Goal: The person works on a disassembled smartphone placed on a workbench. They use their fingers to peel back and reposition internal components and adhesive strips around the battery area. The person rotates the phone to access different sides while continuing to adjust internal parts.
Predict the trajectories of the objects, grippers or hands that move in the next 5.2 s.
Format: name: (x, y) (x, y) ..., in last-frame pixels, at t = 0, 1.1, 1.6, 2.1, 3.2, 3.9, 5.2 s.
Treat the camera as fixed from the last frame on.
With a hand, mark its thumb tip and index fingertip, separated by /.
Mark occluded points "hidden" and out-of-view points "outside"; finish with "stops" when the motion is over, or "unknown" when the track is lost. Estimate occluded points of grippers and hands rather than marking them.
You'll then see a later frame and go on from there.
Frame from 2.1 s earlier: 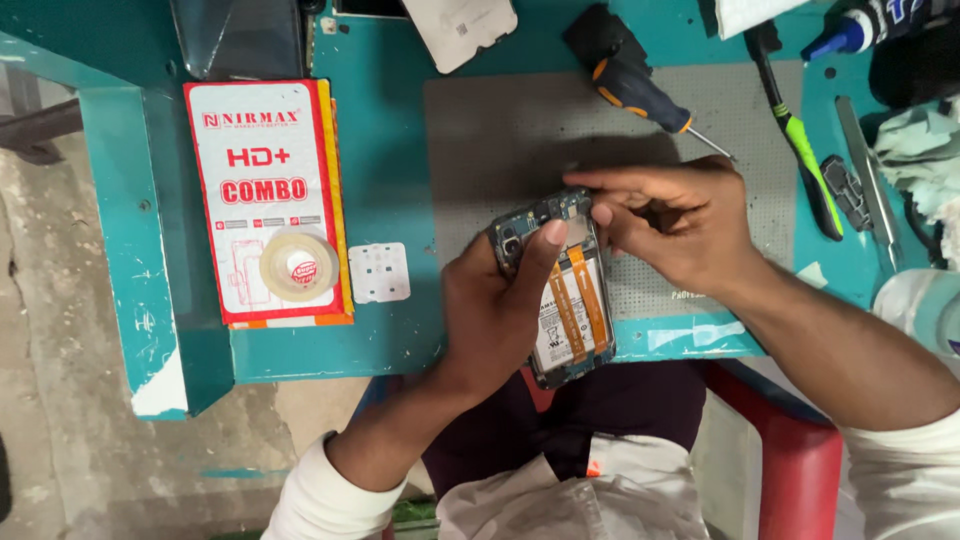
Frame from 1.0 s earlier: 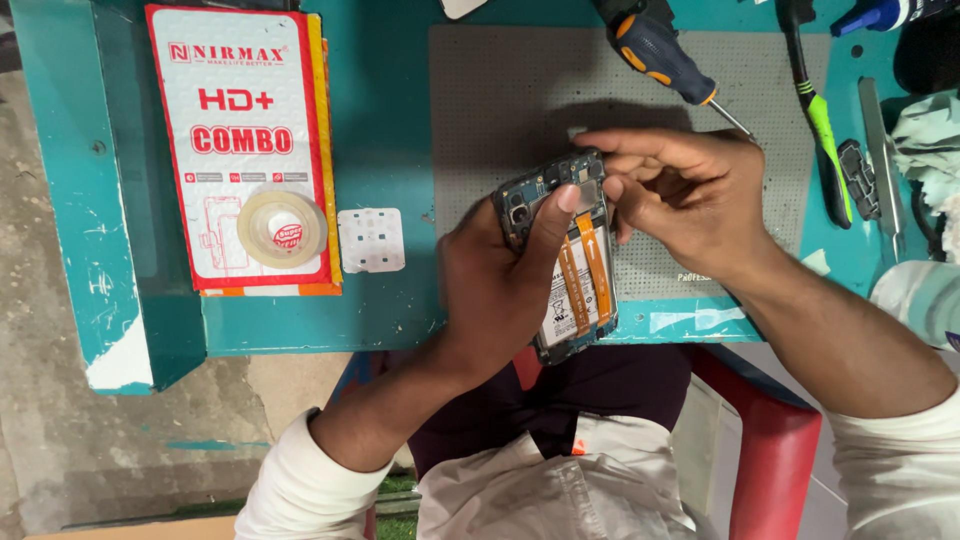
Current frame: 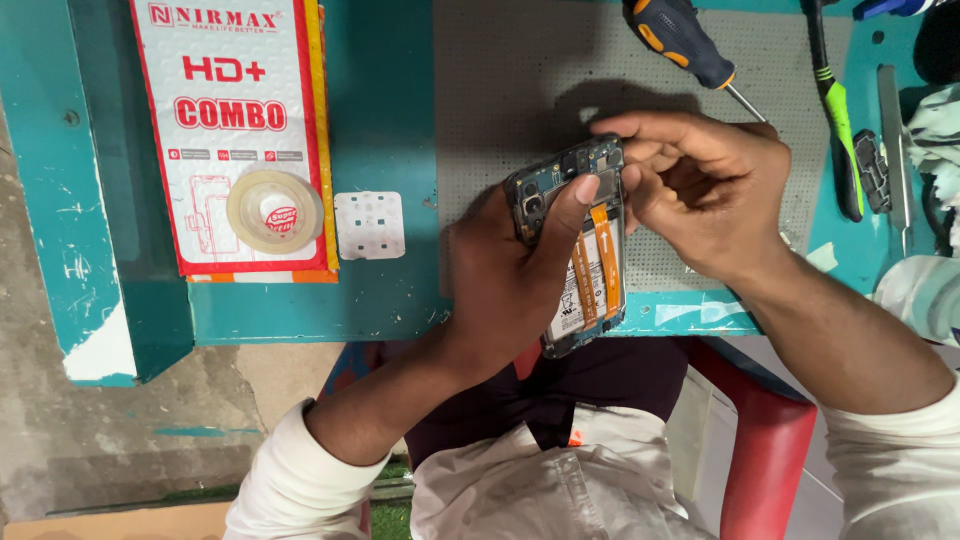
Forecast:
disassembled smartphone: (569, 245) (568, 246) (567, 246) (568, 244) (512, 187) (494, 168) (494, 162)
left hand: (590, 190)/(610, 177) (585, 199)/(593, 188) (581, 195)/(598, 196) (584, 197)/(598, 190) (472, 143)/(493, 176) (439, 142)/(475, 155) (451, 150)/(477, 152)
right hand: (625, 164)/(611, 126) (613, 172)/(607, 139) (618, 170)/(609, 138) (617, 168)/(613, 137) (640, 224)/(592, 192) (632, 233)/(580, 205) (636, 222)/(575, 196)

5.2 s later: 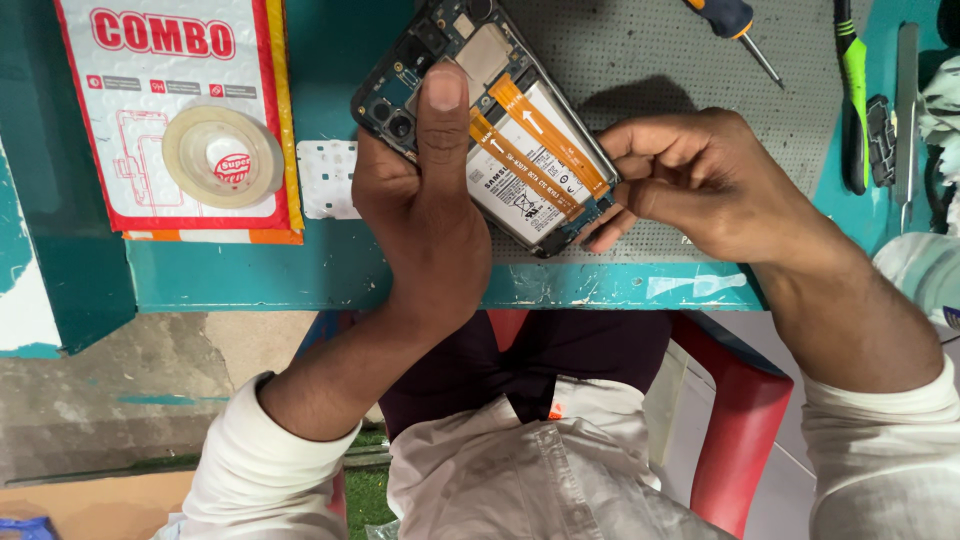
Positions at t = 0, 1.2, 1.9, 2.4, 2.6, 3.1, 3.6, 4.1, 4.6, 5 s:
disassembled smartphone: (487, 120) (496, 112) (521, 136) (564, 181) (569, 179) (563, 174) (552, 186) (553, 192) (550, 181) (551, 178)
left hand: (438, 100)/(468, 106) (476, 131)/(475, 102) (499, 142)/(502, 120) (561, 175)/(574, 136) (567, 173)/(577, 134) (562, 135)/(572, 94) (553, 138)/(561, 105) (554, 139)/(565, 102) (546, 138)/(564, 97) (549, 127)/(565, 93)
right hand: (640, 191)/(575, 161) (634, 192)/(579, 160) (673, 226)/(602, 160) (625, 159)/(594, 102) (623, 149)/(597, 110) (594, 115)/(573, 68) (576, 121)/(553, 71) (585, 126)/(554, 94) (582, 119)/(562, 85) (582, 121)/(566, 69)

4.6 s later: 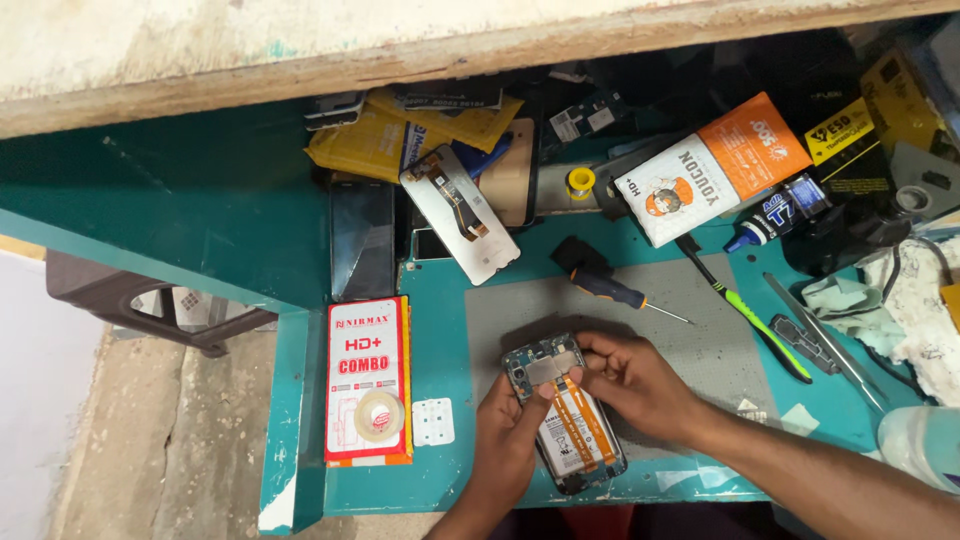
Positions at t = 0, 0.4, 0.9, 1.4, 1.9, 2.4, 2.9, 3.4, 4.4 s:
disassembled smartphone: (564, 414) (564, 412) (564, 414) (564, 414) (564, 415) (563, 416) (564, 419) (566, 440) (562, 454)
left hand: (546, 387)/(555, 368) (546, 382)/(555, 366) (547, 382)/(554, 374) (548, 380)/(557, 374) (548, 383)/(556, 375) (550, 382)/(560, 373) (551, 384)/(558, 372) (552, 404)/(558, 387) (533, 435)/(545, 413)
right hand: (573, 378)/(562, 364) (573, 379)/(561, 356) (570, 376)/(556, 356) (571, 377)/(555, 352) (569, 378)/(551, 354) (568, 382)/(551, 356) (568, 381)/(553, 356) (571, 397)/(557, 371) (565, 413)/(558, 369)

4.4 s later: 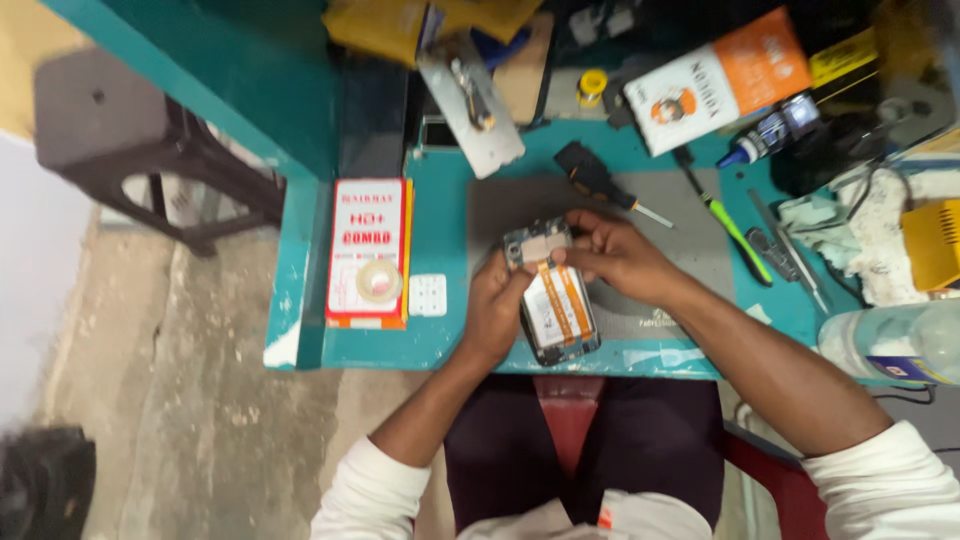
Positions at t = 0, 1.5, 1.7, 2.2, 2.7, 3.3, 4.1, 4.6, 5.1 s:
disassembled smartphone: (552, 291) (549, 275) (546, 276) (540, 287) (541, 295) (540, 288) (550, 263) (551, 262) (544, 256)
left hand: (529, 267)/(540, 252) (531, 263)/(539, 257) (522, 260)/(538, 264) (515, 259)/(532, 270) (515, 259)/(530, 270) (517, 251)/(530, 274) (523, 262)/(523, 233) (522, 262)/(522, 233) (514, 255)/(515, 229)
right hand: (558, 256)/(553, 227) (570, 257)/(561, 231) (566, 266)/(560, 232) (558, 279)/(551, 241) (563, 286)/(555, 245) (558, 266)/(549, 240) (570, 235)/(560, 214) stops

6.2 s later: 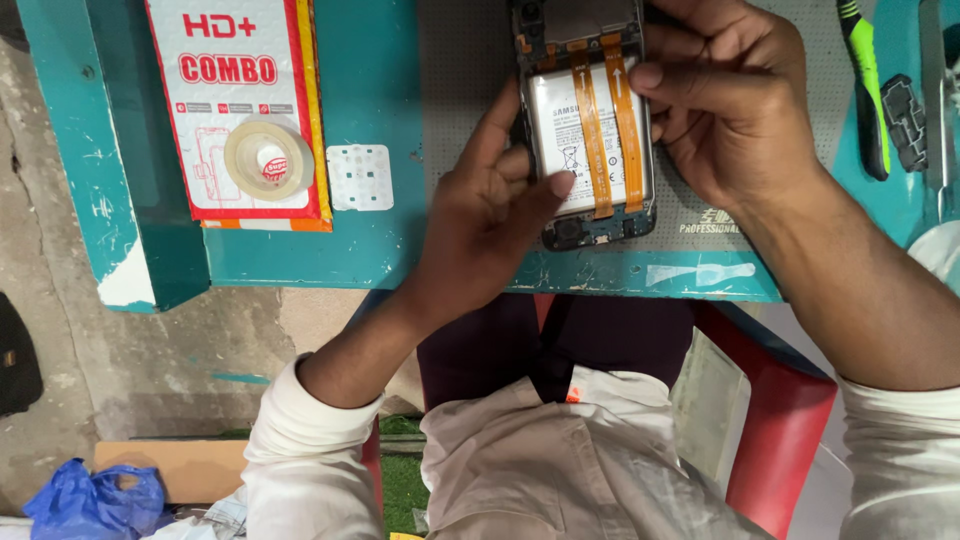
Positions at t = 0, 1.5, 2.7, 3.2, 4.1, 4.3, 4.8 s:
disassembled smartphone: (585, 105) (579, 99) (618, 77) (626, 71) (604, 80) (603, 87) (586, 88)
left hand: (567, 182)/(517, 76) (582, 203)/(509, 78) (571, 219)/(563, 110) (562, 220)/(568, 110) (587, 206)/(581, 135) (588, 211)/(583, 136) (585, 207)/(575, 131)
right hand: (642, 67)/(639, 20) (645, 75)/(661, 94) (686, 50)/(717, 92) (703, 47)/(724, 67) (673, 68)/(716, 102) (671, 73)/(699, 90) (656, 65)/(664, 72)

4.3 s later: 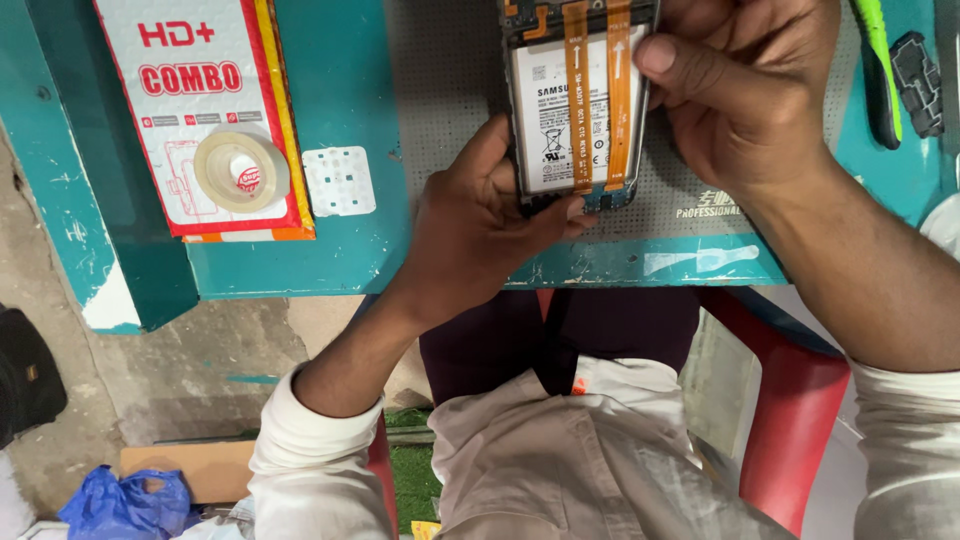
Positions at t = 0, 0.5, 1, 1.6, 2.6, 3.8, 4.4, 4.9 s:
disassembled smartphone: (579, 67) (562, 69) (564, 72) (574, 65) (520, 10) outside (537, 51) (547, 25)
left hand: (571, 204)/(562, 122) (567, 200)/(554, 116) (562, 195)/(561, 126) (551, 183)/(561, 100) (501, 72)/(518, 33) (550, 117)/(566, 59) (560, 153)/(546, 87) (547, 130)/(538, 61)
right hand: (654, 49)/(685, 67) (638, 38)/(647, 46) (637, 31)/(649, 55) (665, 38)/outside (600, 33)/outside (586, 148)/outside (562, 198)/outside (568, 164)/outside

